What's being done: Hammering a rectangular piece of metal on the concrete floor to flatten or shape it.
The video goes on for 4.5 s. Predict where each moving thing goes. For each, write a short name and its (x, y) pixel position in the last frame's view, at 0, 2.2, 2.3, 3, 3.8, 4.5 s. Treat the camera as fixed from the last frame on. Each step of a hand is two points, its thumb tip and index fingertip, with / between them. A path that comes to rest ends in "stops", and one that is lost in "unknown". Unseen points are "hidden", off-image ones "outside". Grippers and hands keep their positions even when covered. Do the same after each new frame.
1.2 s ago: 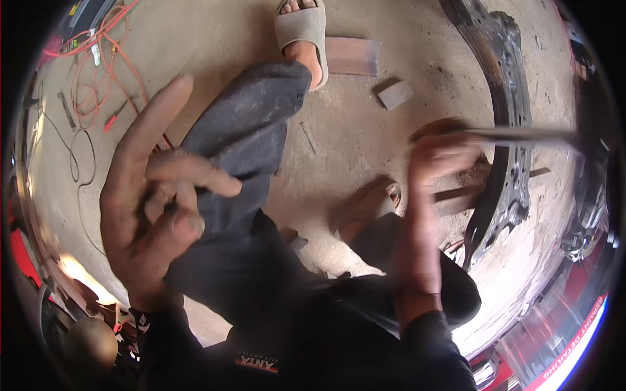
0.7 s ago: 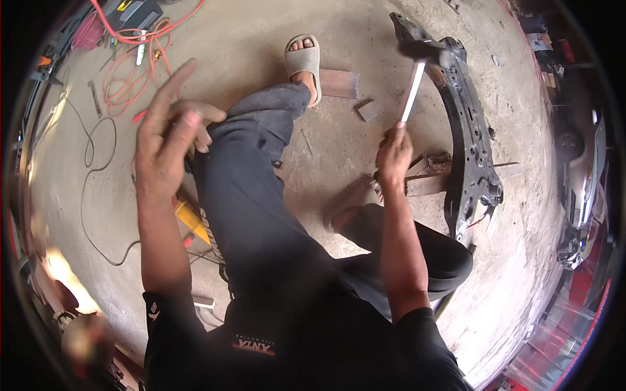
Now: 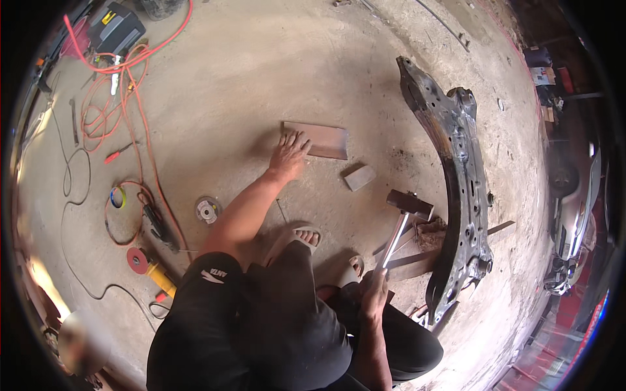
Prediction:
sledgehammer with shiny steel handle: (399, 229) (371, 140) (407, 124) (422, 182) (419, 148) hidden
rusty rectangular metal plate: (315, 140) (304, 165) stops
left hand: (307, 153)/(308, 139) (183, 223)/(177, 190) (185, 223)/(179, 189) (183, 213)/(179, 178) (147, 239)/(146, 207) (157, 223)/(166, 165)
right hand: (386, 269)/(367, 276) (370, 195)/(374, 199) (402, 182)/(402, 186) (410, 208)/(389, 221) (400, 199)/(376, 211) unknown

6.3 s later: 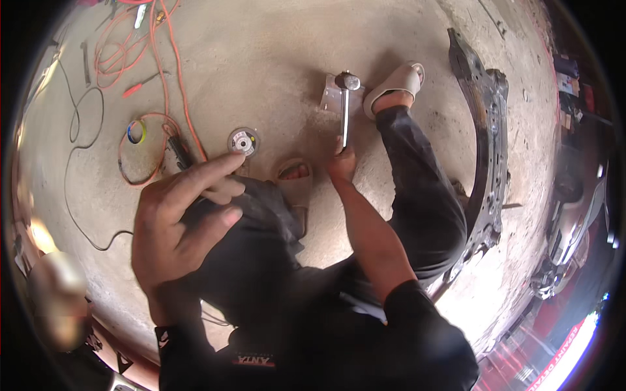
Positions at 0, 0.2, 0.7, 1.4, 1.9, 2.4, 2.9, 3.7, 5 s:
sledgehammer with shiny steel handle: (345, 106) (389, 35) (351, 113) (422, 158) hidden (332, 45) outside outside outside
left hand: (245, 226)/(252, 164) (248, 217)/(246, 145) (220, 214)/(218, 130) unknown
right hand: (341, 134)/(343, 146) (393, 86)/(385, 104) (349, 142)/(352, 146) unknown

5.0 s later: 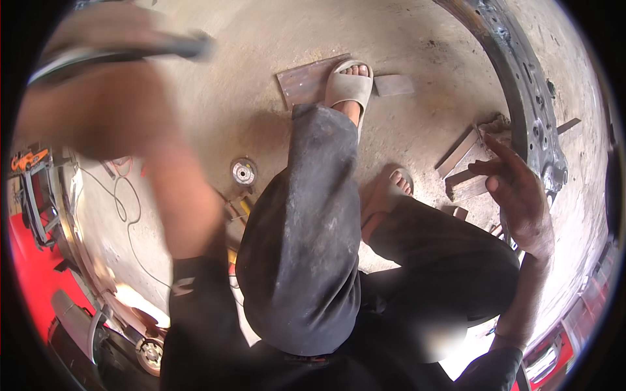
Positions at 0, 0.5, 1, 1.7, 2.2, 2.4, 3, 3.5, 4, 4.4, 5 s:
sledgehammer with shiny steel handle: (68, 62) (161, 23) (261, 92) (265, 176) hidden hidden hidden (292, 77) (212, 134) (262, 142) (262, 145)
rusty rectangular metal plate: (313, 82) (313, 82) (313, 82) (313, 82) (313, 82) (313, 82) (313, 82) (313, 82) (313, 82) (311, 82) (368, 99)
left hand: (122, 85)/(127, 80) (136, 9)/(190, 12) (262, 128)/(266, 133) (226, 171)/(239, 170) unknown
right hand: (487, 176)/(487, 137) (497, 188)/(497, 147) (501, 198)/(503, 155) (411, 133)/(419, 104) (535, 258)/(535, 212) (517, 245)/(517, 217) (502, 247)/(504, 211) (505, 251)/(510, 220) (464, 191)/(463, 152) (332, 93)/(355, 75) (392, 115)/(389, 113)

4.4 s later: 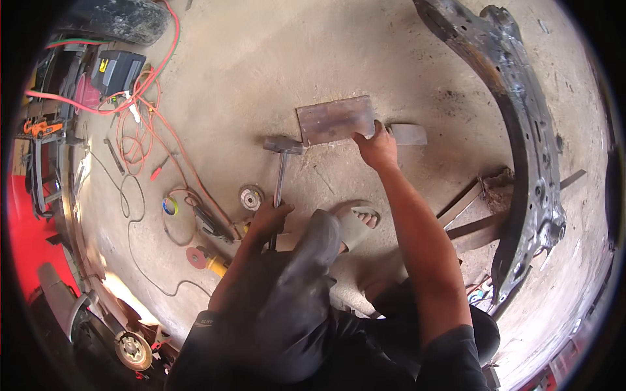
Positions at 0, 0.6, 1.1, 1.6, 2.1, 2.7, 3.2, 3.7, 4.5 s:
sledgehammer with shiny steel handle: (281, 171) (279, 174) outside (393, 109) (387, 135) (300, 3) (299, 123) (160, 89) (337, 125)
rusty rectangular metal plate: (335, 120) (389, 145) (402, 150) (404, 155) (402, 160) (399, 139) (346, 131) (339, 142) (345, 133)
left hand: (292, 207)/(284, 209) (287, 212)/(282, 214) (354, 87)/(330, 88) (375, 161)/(362, 157) (359, 163)/(346, 161) (383, 144)/(360, 135) (302, 179)/(293, 186) (198, 113)/(235, 120) (316, 157)/(302, 163)
right hand: (354, 135)/(378, 120) (407, 164)/(405, 162) (409, 174)/(403, 181) (409, 181)/(404, 187) (405, 188)/(401, 197) (417, 142)/(436, 148) (366, 132)/(379, 129) (365, 150)/(369, 155) (367, 144)/(373, 152)

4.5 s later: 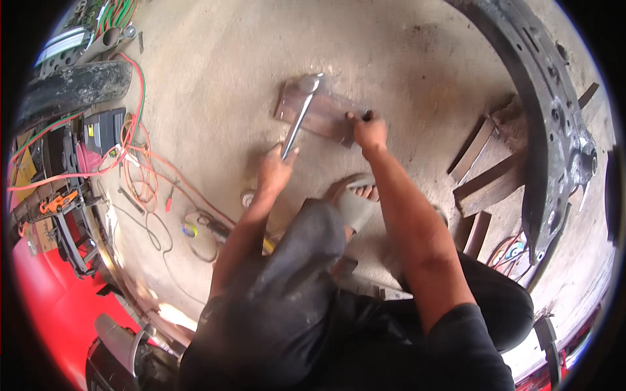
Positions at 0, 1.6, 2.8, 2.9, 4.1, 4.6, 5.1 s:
sledgehammer with shiny steel handle: (302, 109) (297, 164) (294, 172) (293, 172) (211, 130) (252, 166) (276, 141)
rusty rectangular metal plate: (319, 112) (331, 75) (297, 108) (301, 111) (334, 121) (324, 126) (331, 127)
left hand: (291, 149)/(280, 159) (306, 204)/(298, 211) (302, 207)/(304, 217) (301, 209)/(302, 218) (229, 195)/(251, 192) (260, 212)/(268, 220) (274, 181)/(268, 186)
right hand: (347, 116)/(359, 121) (353, 112)/(354, 107) (303, 103)/(299, 75) (307, 107)/(303, 79) (351, 130)/(365, 128) (344, 145)/(356, 142) (353, 132)/(364, 131)

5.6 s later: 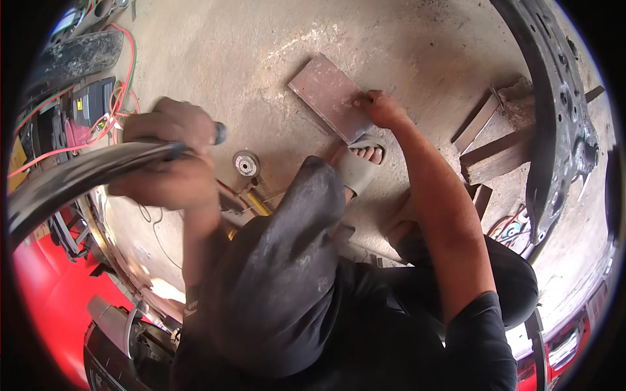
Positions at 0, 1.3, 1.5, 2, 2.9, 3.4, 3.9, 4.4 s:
sledgehammer with shiny steel handle: (64, 181) (68, 177) (276, 102) (284, 133) (271, 133) (260, 98) (83, 150) (212, 91)
rusty rectangular metal plate: (332, 98) (330, 102) (322, 100) (329, 87) (342, 92) (324, 84) (297, 70) (285, 69)
left hand: (144, 160)/(201, 132) (110, 186)/(176, 139) (271, 133)/(271, 140) (275, 167)/(283, 186) (270, 162)/(279, 181) (256, 140)/(267, 159) (98, 167)/(139, 140) (223, 134)/(235, 142)
right hand: (356, 105)/(363, 102) (355, 109)/(367, 107) (347, 107)/(360, 108) (346, 105)/(347, 114) (365, 95)/(385, 87) (347, 84)/(358, 86) (320, 68)/(334, 50) (309, 73)/(345, 45)

